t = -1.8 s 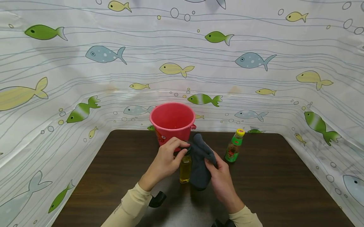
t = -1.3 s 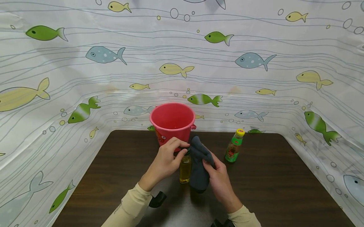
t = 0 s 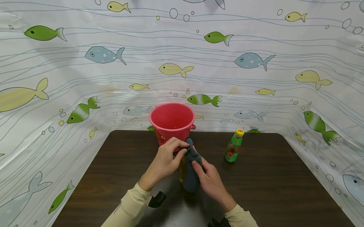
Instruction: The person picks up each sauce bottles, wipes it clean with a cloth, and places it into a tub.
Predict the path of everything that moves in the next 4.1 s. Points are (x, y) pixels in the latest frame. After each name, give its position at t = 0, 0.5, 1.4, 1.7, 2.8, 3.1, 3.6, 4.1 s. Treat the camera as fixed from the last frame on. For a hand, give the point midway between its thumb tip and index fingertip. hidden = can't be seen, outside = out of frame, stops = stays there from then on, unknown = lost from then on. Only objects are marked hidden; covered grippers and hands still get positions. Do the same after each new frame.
dark gray cloth with pink lining: (192, 167) (193, 169) (194, 180) (193, 179) (200, 162) (199, 163) (196, 167) (193, 168)
right hand: (188, 155) (187, 163) (191, 172) (189, 166) (199, 152) (197, 153) (190, 157) (187, 156)

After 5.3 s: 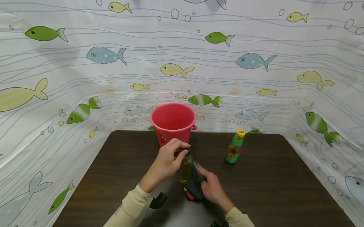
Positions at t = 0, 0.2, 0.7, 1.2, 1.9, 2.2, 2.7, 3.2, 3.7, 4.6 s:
dark gray cloth with pink lining: (195, 183) (196, 183) (196, 183) (197, 171) (203, 164) (203, 164) (199, 168) (196, 169) (194, 170) (194, 181)
right hand: (194, 173) (194, 174) (191, 169) (193, 160) (201, 154) (202, 154) (193, 158) (189, 162) (188, 162) (194, 173)

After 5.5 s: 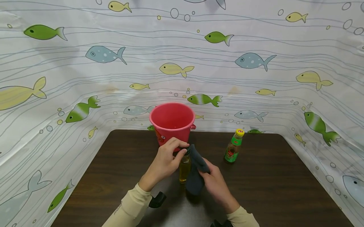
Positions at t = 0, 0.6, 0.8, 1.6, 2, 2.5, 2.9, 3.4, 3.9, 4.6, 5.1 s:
dark gray cloth with pink lining: (196, 170) (200, 163) (201, 162) (197, 170) (193, 170) (193, 172) (193, 181) (194, 181) (196, 170) (201, 163) (204, 166)
right hand: (190, 161) (197, 157) (199, 156) (192, 160) (187, 160) (190, 164) (194, 173) (193, 172) (191, 162) (198, 156) (201, 158)

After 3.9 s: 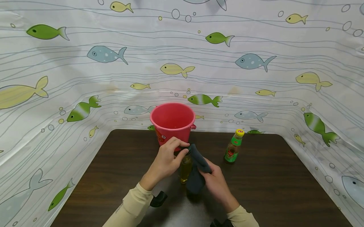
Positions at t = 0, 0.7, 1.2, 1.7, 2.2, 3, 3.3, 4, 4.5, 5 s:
dark gray cloth with pink lining: (197, 170) (199, 162) (203, 166) (212, 171) (244, 179) (268, 188) (269, 192) (266, 195) stops
right hand: (191, 161) (198, 155) (201, 157) (212, 161) (250, 168) (269, 181) (250, 189) (244, 186) (245, 186) (255, 173)

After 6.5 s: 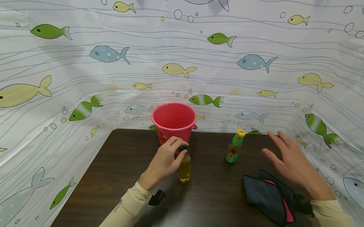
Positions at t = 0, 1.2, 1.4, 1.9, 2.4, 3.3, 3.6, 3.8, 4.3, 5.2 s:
yellow oil bottle with black cap: (185, 166) (182, 166) (182, 166) (182, 166) (182, 166) (182, 166) (182, 166) (182, 166) (182, 165) (171, 143)
left hand: (184, 152) (185, 156) (185, 156) (184, 157) (184, 158) (182, 157) (182, 157) (183, 155) (182, 153) (169, 125)
right hand: (263, 140) (234, 116) (223, 112) (206, 107) (192, 108) (180, 125) stops

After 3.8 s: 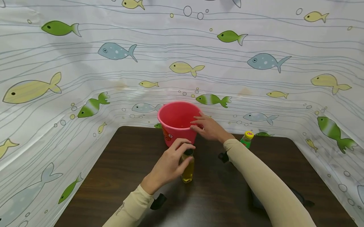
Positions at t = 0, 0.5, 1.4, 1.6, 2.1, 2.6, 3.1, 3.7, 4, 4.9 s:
yellow oil bottle with black cap: (188, 166) (188, 166) (178, 143) (176, 135) (172, 124) (169, 120) (171, 107) (171, 109) (172, 116) (173, 122)
left hand: (189, 156) (188, 154) (176, 125) (174, 114) (170, 99) (167, 96) (167, 84) (169, 89) (170, 101) (171, 115)

